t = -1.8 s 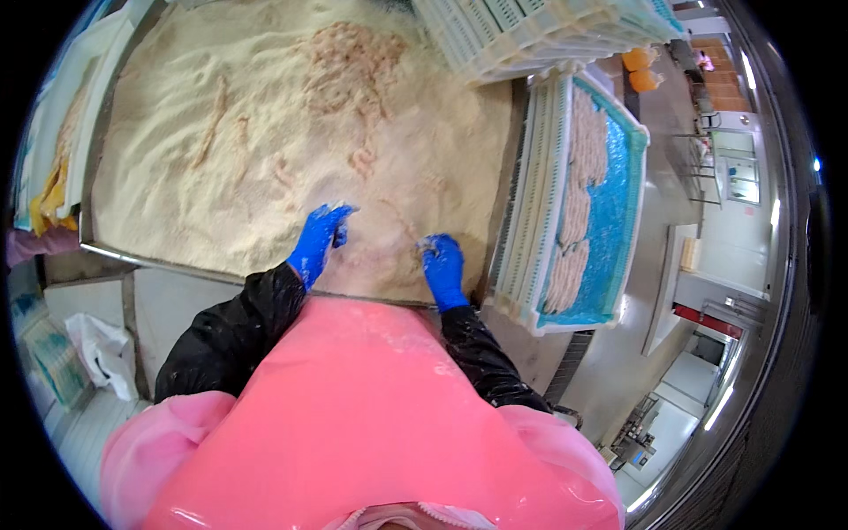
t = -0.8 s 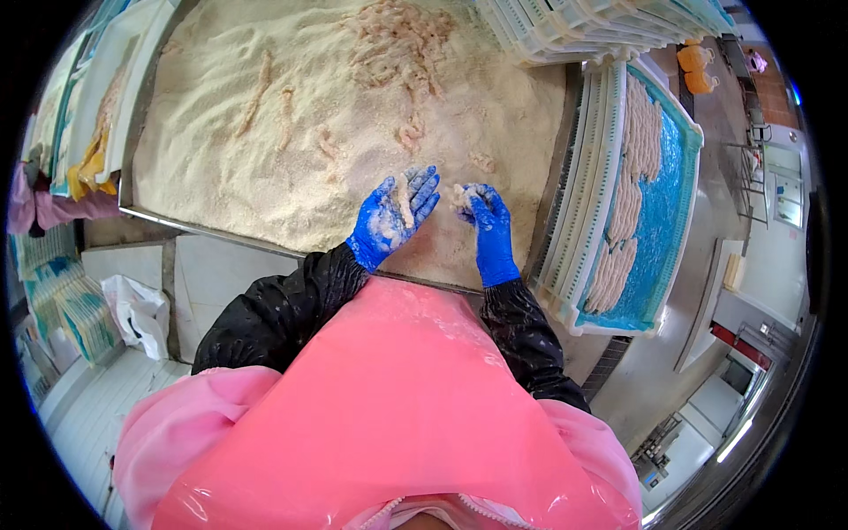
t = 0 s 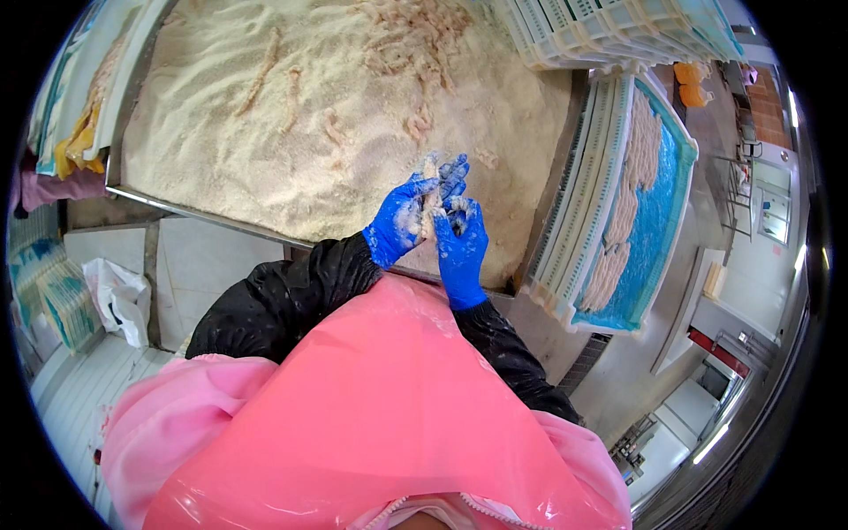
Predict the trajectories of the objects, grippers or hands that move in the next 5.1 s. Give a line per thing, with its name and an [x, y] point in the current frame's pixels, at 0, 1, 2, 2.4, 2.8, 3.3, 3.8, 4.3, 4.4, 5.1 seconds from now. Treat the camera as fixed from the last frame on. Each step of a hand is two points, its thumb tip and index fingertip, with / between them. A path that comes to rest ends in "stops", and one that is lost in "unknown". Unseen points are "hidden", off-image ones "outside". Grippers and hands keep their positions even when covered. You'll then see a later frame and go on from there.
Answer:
breaded meat strip: [431, 199] [459, 196] [641, 214] stops
breaded meat strip: [486, 158] [486, 158] [486, 158] [486, 158] [491, 155] [436, 211] [411, 173] [424, 186] [413, 189] [588, 302]
left hand: [426, 177]/[448, 156] [450, 168]/[467, 142] [542, 216]/[536, 186] [450, 251]/[460, 209] [411, 230]/[434, 203] [413, 218]/[430, 193] [424, 154]/[441, 148] [421, 161]/[456, 169] [421, 161]/[456, 172] [396, 169]/[406, 168]
right hand: [440, 212]/[448, 207] [501, 206]/[483, 163] [670, 230]/[656, 201] [634, 237]/[637, 211] [484, 159]/[496, 152] [488, 174]/[488, 163] [413, 183]/[423, 159] [416, 180]/[438, 160] [411, 182]/[434, 161] [601, 284]/[588, 272]

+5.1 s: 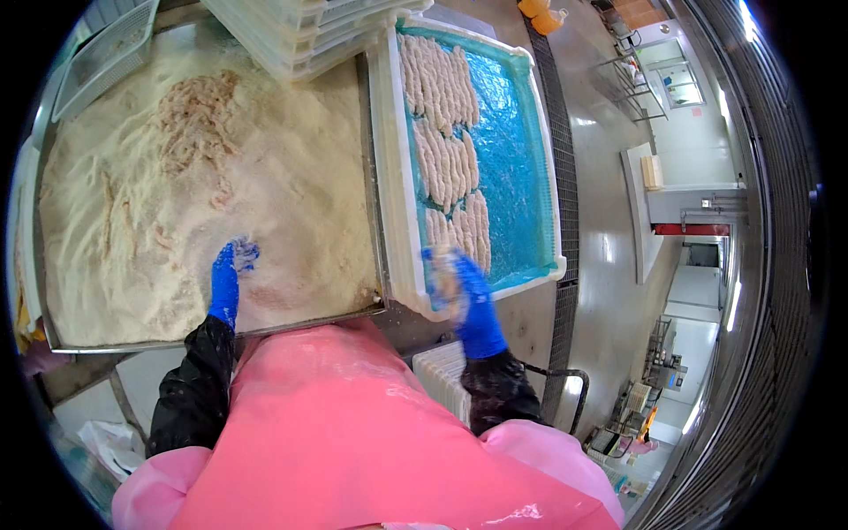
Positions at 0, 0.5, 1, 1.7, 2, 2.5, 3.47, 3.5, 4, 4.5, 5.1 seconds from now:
breaded meat strip: [445, 281] [495, 240] hidden hidden hidden [493, 234] stops
breaded meat strip: [221, 200] [221, 200] [221, 200] [225, 192] [245, 203] [261, 233] [256, 272] [256, 277] [500, 195] [484, 158] hidden
left hand: [232, 243]/[245, 237] [229, 245]/[240, 236] [235, 273]/[240, 262] [237, 280]/[244, 267] [239, 279]/[245, 266] [240, 216]/[238, 201] [238, 239]/[267, 239] [240, 242]/[271, 242] [230, 240]/[261, 245] [226, 243]/[257, 243] [199, 285]/[204, 272]
right hand: [453, 255]/[436, 250] [501, 233]/[500, 219] [386, 245]/[387, 223] [254, 183]/[239, 178] [275, 217]/[275, 201] [278, 221]/[280, 202] [271, 256]/[275, 235] [272, 256]/[276, 239] [502, 188]/[495, 181] [490, 144]/[491, 133] [298, 233]/[275, 210]

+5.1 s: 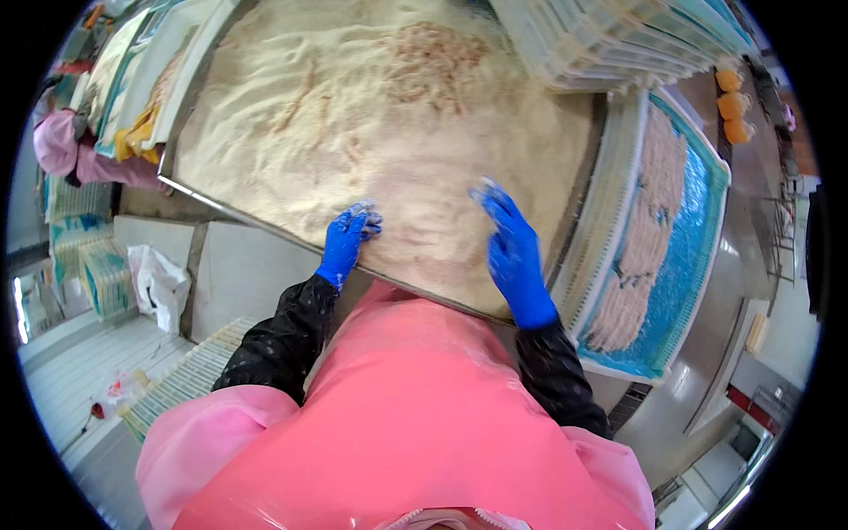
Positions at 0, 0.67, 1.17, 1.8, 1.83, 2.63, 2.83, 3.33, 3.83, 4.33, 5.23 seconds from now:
breaded meat strip: [352, 148] [357, 158] [407, 222] [403, 203] [407, 207] [600, 309] [687, 272] [659, 247] hidden hidden hidden
breaded meat strip: [323, 118] [323, 118] [323, 118] [323, 118] [323, 118] [323, 118] [323, 118] [323, 118] [323, 118] [323, 118] [367, 175]
left hand: [363, 211]/[373, 203] [335, 200]/[347, 192] [372, 197]/[379, 175] [416, 173]/[438, 177] [417, 176]/[437, 180] [407, 196]/[419, 192] [414, 196]/[422, 190] [410, 195]/[415, 184] [447, 209]/[452, 180] [315, 185]/[321, 176] [349, 154]/[355, 144]
right hand: [501, 224]/[493, 192] [362, 151]/[367, 138] [452, 235]/[429, 218] [419, 197]/[433, 173] [424, 199]/[438, 174] [615, 295]/[600, 282] [689, 271]/[684, 265] [670, 244]/[671, 232] [535, 238]/[548, 249] [348, 170]/[349, 150] [380, 171]/[388, 158]

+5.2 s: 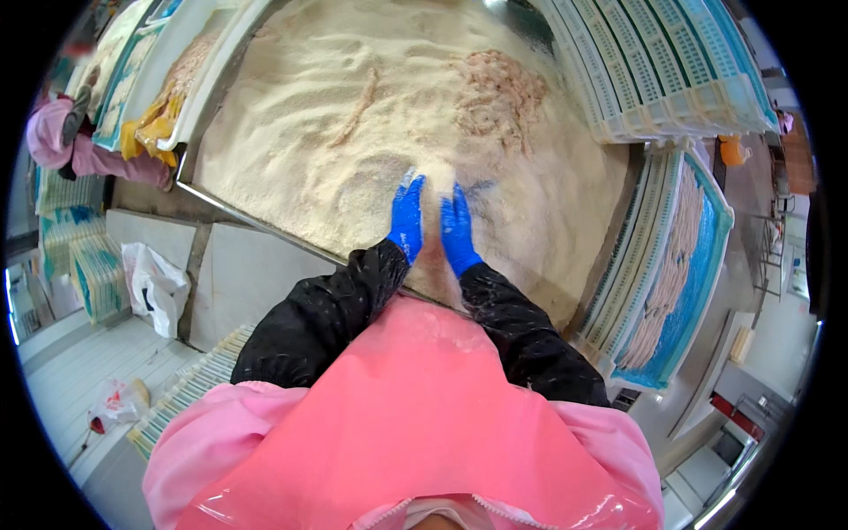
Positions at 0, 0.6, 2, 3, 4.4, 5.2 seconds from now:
breaded meat strip: [433, 205] [443, 232] [674, 288] hidden hidden hidden
long breaded meat strip: [359, 109] [359, 109] [359, 109] [359, 109] [384, 187] [421, 227]
left hand: [416, 181]/[418, 170] [437, 196]/[465, 197] [431, 195]/[443, 208] [402, 212]/[404, 201] [365, 177]/[373, 164] [404, 198]/[429, 193]
right hand: [445, 202]/[450, 188] [436, 218]/[447, 195] [680, 280]/[679, 271] [463, 189]/[477, 163] [388, 189]/[390, 159] [420, 219]/[424, 194]

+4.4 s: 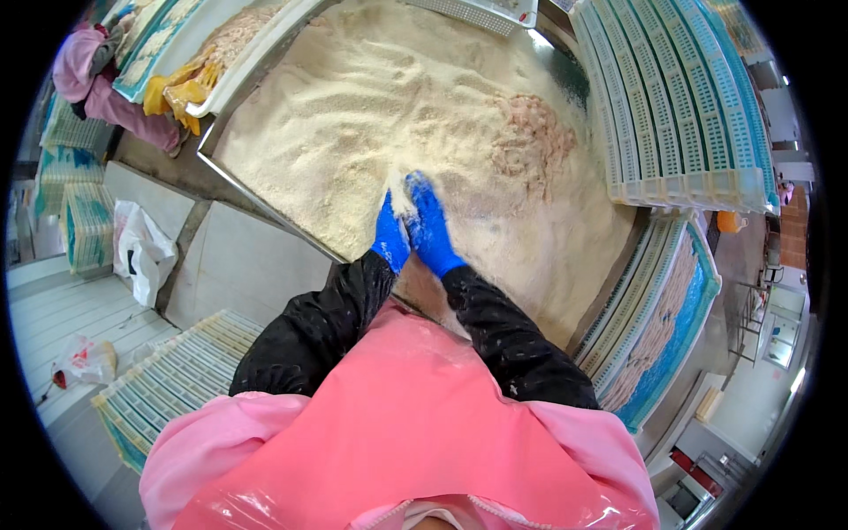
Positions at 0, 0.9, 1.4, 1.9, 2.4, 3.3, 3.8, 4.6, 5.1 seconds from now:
long breaded meat strip: [403, 205] [434, 252] [491, 288] [704, 336] [680, 273] hidden hidden hidden hidden
left hand: [387, 192]/[395, 180] [422, 220]/[447, 220] [424, 238]/[447, 248] [434, 230]/[443, 245] [423, 218]/[431, 239] [490, 320]/[504, 292] [424, 240]/[439, 227] [433, 214]/[440, 217] [433, 212]/[439, 216]
right hand: [408, 209]/[415, 179] [433, 243]/[440, 219] [487, 269]/[470, 267] [710, 327]/[703, 322] [690, 259]/[689, 259] [607, 289]/[612, 286] [497, 288]/[504, 263] [541, 191]/[540, 191] [558, 187]/[551, 183]

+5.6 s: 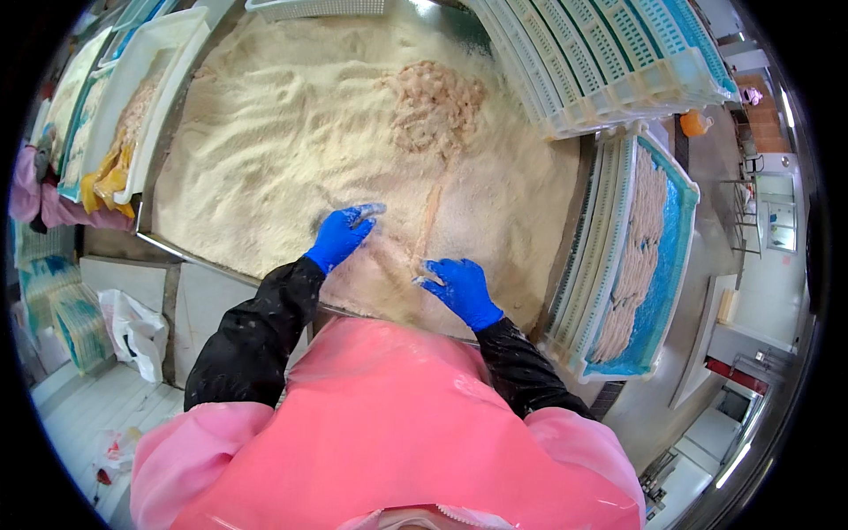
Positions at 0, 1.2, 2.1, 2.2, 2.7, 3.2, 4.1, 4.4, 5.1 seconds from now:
breaded meat strip: [429, 223] [411, 260] [657, 274] [681, 242] [658, 207] hidden hidden hidden hidden
breaded meat strip: hidden hidden hidden hidden hidden hidden hidden [430, 111] [440, 219]
left hand: [372, 219]/[377, 207] [405, 234]/[432, 236] [406, 226]/[429, 252] [403, 223]/[426, 250] [393, 220]/[415, 246] [402, 224]/[421, 247] [410, 251]/[417, 258] [413, 253]/[419, 260] [395, 237]/[402, 232]
right hand: [432, 274]/[436, 266] [406, 249]/[412, 220] [669, 276]/[662, 271] [688, 246]/[683, 247] [667, 194]/[666, 192] [667, 228]/[667, 216] [411, 117]/[403, 112] [432, 115]/[429, 108] [461, 252]/[454, 240]

